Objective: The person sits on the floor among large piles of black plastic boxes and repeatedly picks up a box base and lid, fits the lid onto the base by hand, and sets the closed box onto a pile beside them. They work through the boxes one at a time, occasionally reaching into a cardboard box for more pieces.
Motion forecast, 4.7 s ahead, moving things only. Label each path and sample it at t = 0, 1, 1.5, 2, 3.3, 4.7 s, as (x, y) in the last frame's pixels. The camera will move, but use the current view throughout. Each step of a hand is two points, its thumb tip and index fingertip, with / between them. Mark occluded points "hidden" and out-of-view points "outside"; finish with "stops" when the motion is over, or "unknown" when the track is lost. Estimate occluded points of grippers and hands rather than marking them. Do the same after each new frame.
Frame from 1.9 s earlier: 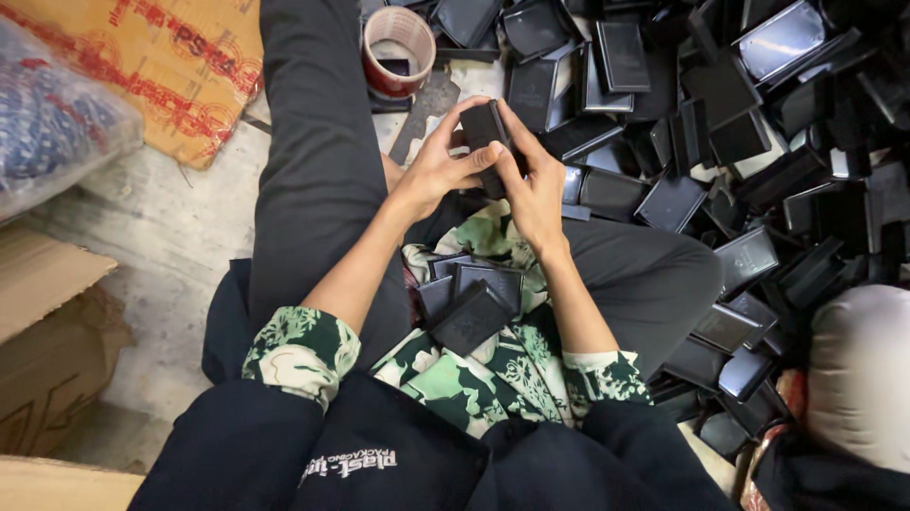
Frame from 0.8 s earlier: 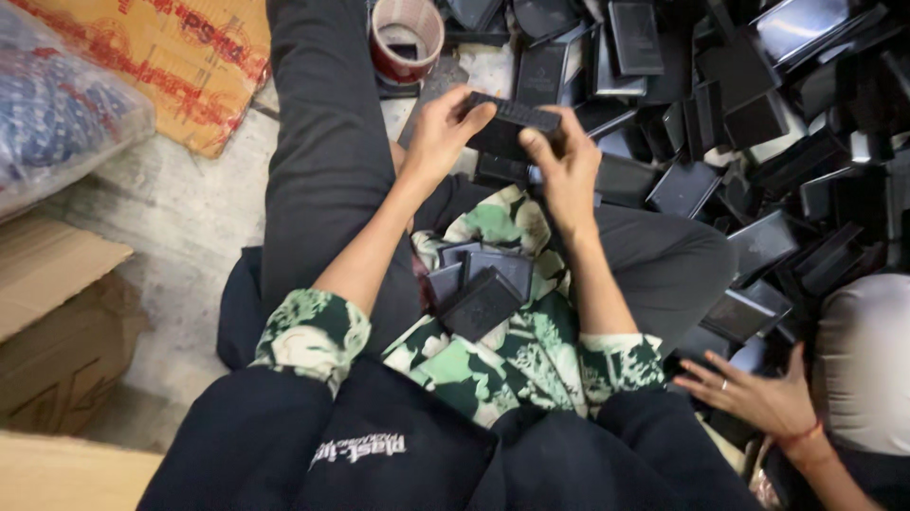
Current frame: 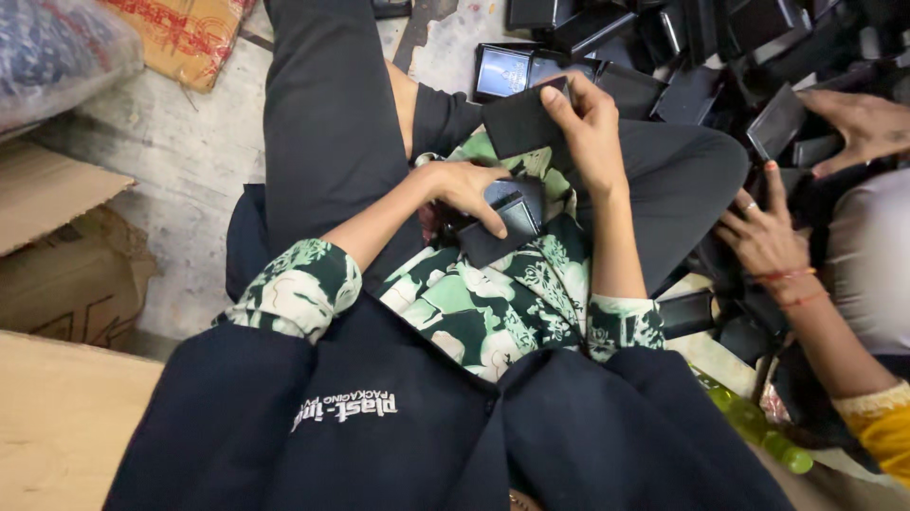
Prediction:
roll of red and white tape: outside outside outside outside outside (243, 175)
black plastic box: (528, 119) (566, 125) (550, 97) hidden hidden hidden
stack of black plastic boxes: (500, 223) (482, 204) hidden hidden hidden hidden
left hand: (495, 230)/(501, 181) (471, 221)/(478, 139) unknown
right hand: (546, 90)/(543, 95) (602, 101)/(584, 100) (587, 64)/(571, 71) (43, 237)/(1, 212) outside outside

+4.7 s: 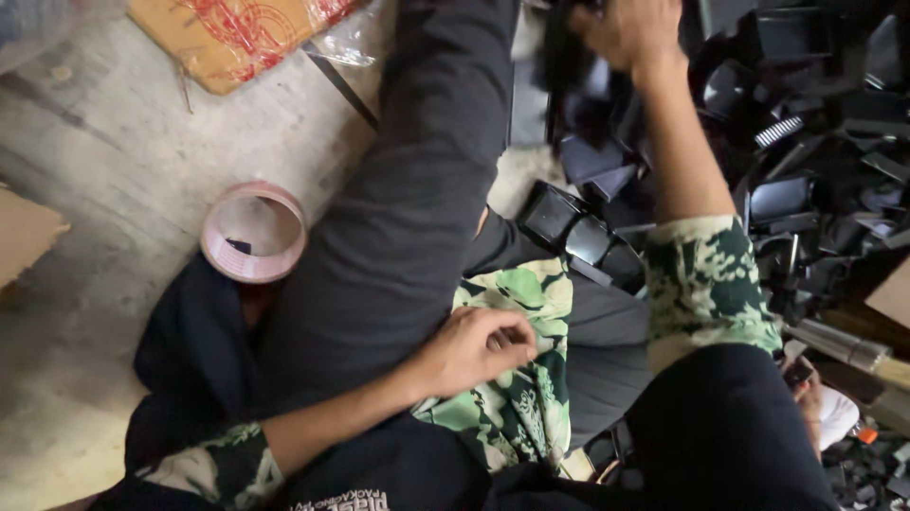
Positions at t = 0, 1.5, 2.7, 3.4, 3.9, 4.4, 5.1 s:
left hand: (532, 354)/(528, 347) (528, 355)/(525, 350) (533, 355)/(530, 354) (516, 321)/(516, 297) (561, 285)/(557, 216) (526, 207)/(544, 215) (511, 204)/(532, 221)
right hand: (581, 37)/(589, 16) (586, 2)/outside (571, 22)/outside (650, 165)/(704, 158) (602, 173)/(610, 149) (632, 92)/(644, 80) (529, 287)/(560, 240)

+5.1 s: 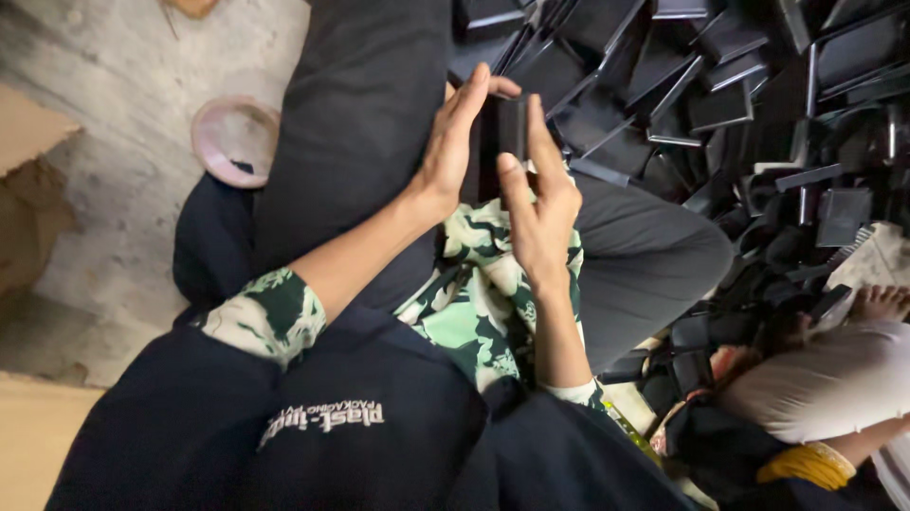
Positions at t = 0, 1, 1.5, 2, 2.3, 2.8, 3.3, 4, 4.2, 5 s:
black plastic box: (498, 142) (497, 137) (561, 153) (489, 254) (491, 233) stops
black plastic box: hidden hidden hidden hidden (569, 77) (562, 81) (544, 78) (542, 97) (553, 95) (437, 236)
left hand: (477, 73)/(512, 99) (473, 65)/(499, 87) (543, 150)/(537, 123) (514, 230)/(519, 209) outside (502, 11)/outside (537, 33)/(550, 17) (553, 76)/(563, 48) (544, 77)/(544, 39) (487, 81)/(492, 96)
right hand: (504, 157)/(533, 102) (468, 194)/(512, 128) (553, 179)/(566, 168) (544, 132)/(550, 84) (578, 106)/(591, 99) (597, 91)/(595, 55) (574, 111)/(610, 61) (584, 117)/(552, 80) (586, 149)/(603, 110) outside

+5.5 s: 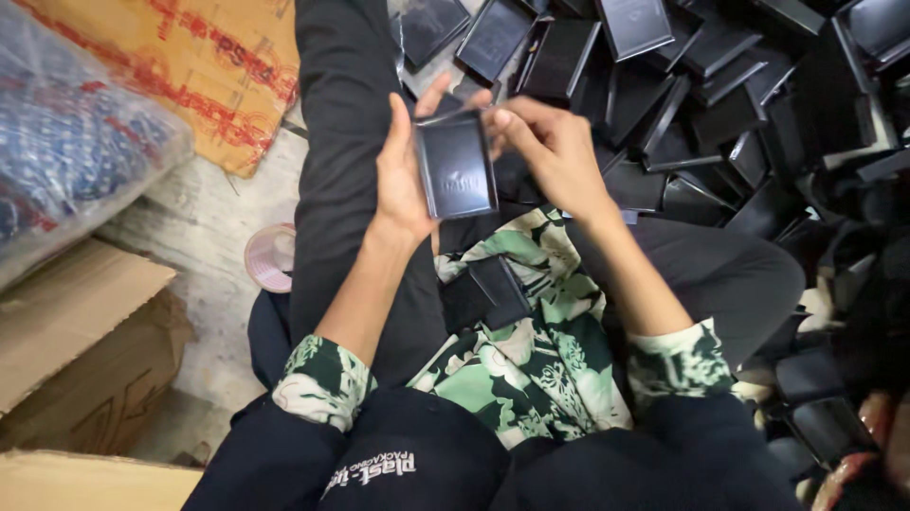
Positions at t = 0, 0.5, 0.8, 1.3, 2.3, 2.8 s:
black plastic box lid: (455, 165) (477, 262) (474, 305) (489, 242) (521, 173) (519, 171)
black plastic box base: (559, 61) (572, 62) (587, 62) (621, 129) (581, 182) (549, 177)
left hand: (394, 103)/(447, 80) (515, 207)/(518, 188) (490, 286)/(478, 256) (495, 202)/(505, 197) (469, 116)/(524, 101) (474, 114)/(518, 113)
right hand: (503, 119)/(495, 119) (544, 95)/(568, 43) (601, 81)/(607, 45) (593, 162)/(617, 107) (551, 206)/(575, 155) (526, 207)/(544, 157)

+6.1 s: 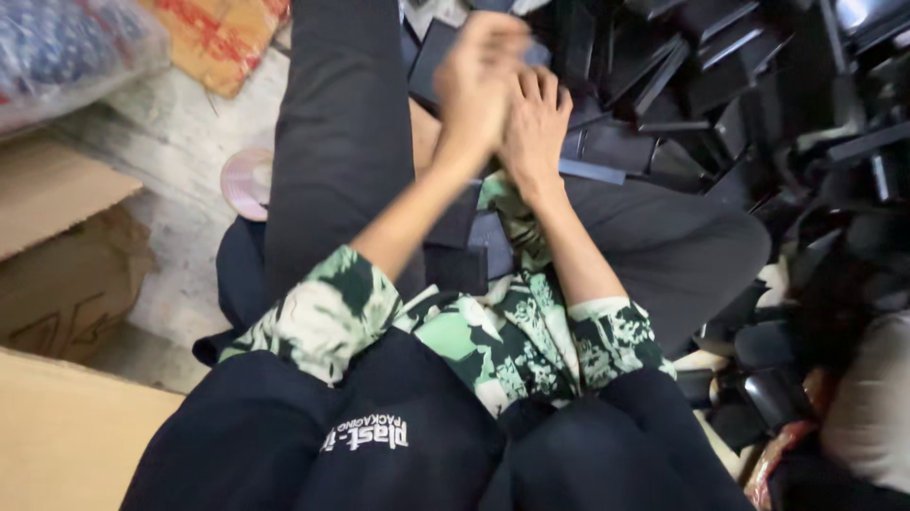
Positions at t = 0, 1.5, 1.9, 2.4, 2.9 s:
black plastic box: hidden (500, 92) (479, 95) (538, 84) (506, 204)
left hand: (518, 44)/(519, 30) (482, 33)/(509, 39) (470, 42)/(498, 47) (514, 56)/(521, 46) (521, 113)/(532, 87)
right hand: (483, 102)/(511, 68) (512, 106)/(529, 53) (476, 129)/(504, 64) (547, 113)/(560, 90) (573, 48)/(583, 28)

